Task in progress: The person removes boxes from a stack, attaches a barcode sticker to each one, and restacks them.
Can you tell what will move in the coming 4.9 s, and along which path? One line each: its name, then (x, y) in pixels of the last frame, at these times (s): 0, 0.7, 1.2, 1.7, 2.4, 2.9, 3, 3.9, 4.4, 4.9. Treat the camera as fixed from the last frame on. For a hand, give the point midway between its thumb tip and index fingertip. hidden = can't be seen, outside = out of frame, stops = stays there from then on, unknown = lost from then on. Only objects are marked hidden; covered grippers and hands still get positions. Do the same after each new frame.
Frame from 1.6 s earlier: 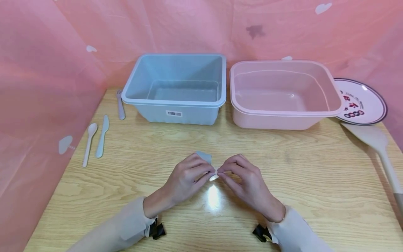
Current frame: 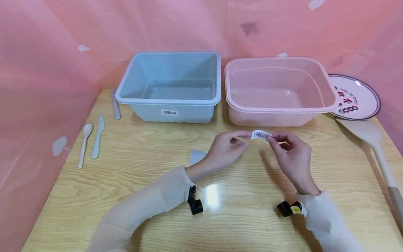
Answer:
white barcode sticker: (261, 134) (271, 121) (272, 120) (271, 119) stops
left hand: (257, 140) (271, 129) (270, 128) (269, 128) (269, 132) (276, 127) (276, 126) (271, 128) (265, 133) unknown
right hand: (276, 138) (284, 128) (284, 125) (284, 124) (286, 125) (278, 120) (278, 120) (277, 123) (278, 128) unknown

